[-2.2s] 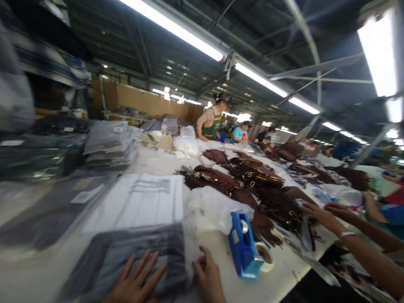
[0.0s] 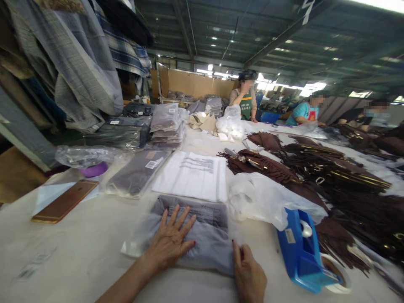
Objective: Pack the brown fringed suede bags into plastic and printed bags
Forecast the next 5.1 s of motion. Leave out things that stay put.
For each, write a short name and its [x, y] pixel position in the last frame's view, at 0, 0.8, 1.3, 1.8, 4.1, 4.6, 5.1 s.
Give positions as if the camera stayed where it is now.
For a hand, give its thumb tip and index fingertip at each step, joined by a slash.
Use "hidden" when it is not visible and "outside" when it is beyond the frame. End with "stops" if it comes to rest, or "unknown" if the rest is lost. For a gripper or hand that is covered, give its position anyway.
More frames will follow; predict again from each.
strip of clear tape: hidden hidden [331, 285] [264, 274] hidden hidden hidden
strip of clear tape: hidden hidden hidden hidden [332, 259] [330, 286] [208, 240]
left hand: [196, 240]/[198, 217] [188, 234]/[194, 220] [188, 234]/[193, 219] [193, 239]/[197, 218] unknown
right hand: [236, 247]/[238, 257] [326, 255]/[324, 267] [336, 298]/[323, 298] [255, 273]/[257, 282] [339, 266]/[330, 270] [332, 289]/[323, 292] [208, 243]/[211, 251]

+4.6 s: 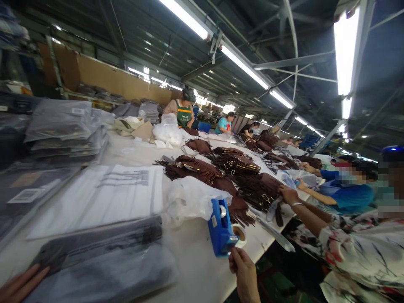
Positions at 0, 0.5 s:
strip of clear tape: [232, 245] [126, 268]
right hand: [231, 246]/[230, 252] [123, 274]/[130, 280]

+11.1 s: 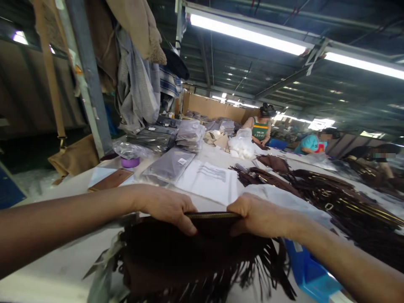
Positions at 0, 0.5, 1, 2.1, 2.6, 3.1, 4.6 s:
brown fringed suede bag: [199, 252] [208, 231] [209, 184] [192, 241] [193, 249] [191, 255] [190, 258]
left hand: [191, 239]/[198, 239] [166, 199]/[168, 203] [174, 162]/[176, 167] [193, 261]/[211, 248] [194, 276]/[217, 271] [205, 271]/[213, 243] [203, 260]/[208, 244]
right hand: [236, 234]/[236, 232] [252, 237]/[248, 234] [253, 192]/[246, 195] unknown

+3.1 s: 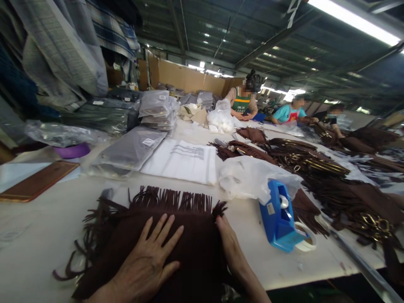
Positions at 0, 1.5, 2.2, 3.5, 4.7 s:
brown fringed suede bag: [158, 248] [155, 252] [149, 252] [148, 250] [173, 234]
left hand: [176, 258]/[184, 229] [171, 251]/[178, 231] [170, 251]/[178, 232] [169, 252]/[178, 232] [82, 218]/[106, 203]

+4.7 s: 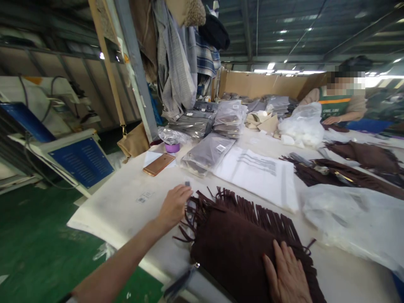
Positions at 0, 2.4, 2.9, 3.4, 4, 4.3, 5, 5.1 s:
brown fringed suede bag: [246, 251] [242, 245] [243, 243] [252, 254] [251, 250] [254, 254] [249, 257] [249, 258]
left hand: [181, 200]/[193, 193] [187, 242]/[193, 241] [207, 217]/[219, 221] [219, 250]/[236, 221] [234, 278]/[250, 262] [217, 281]/[234, 265] [184, 221]/[184, 222] [188, 225]/[189, 224]

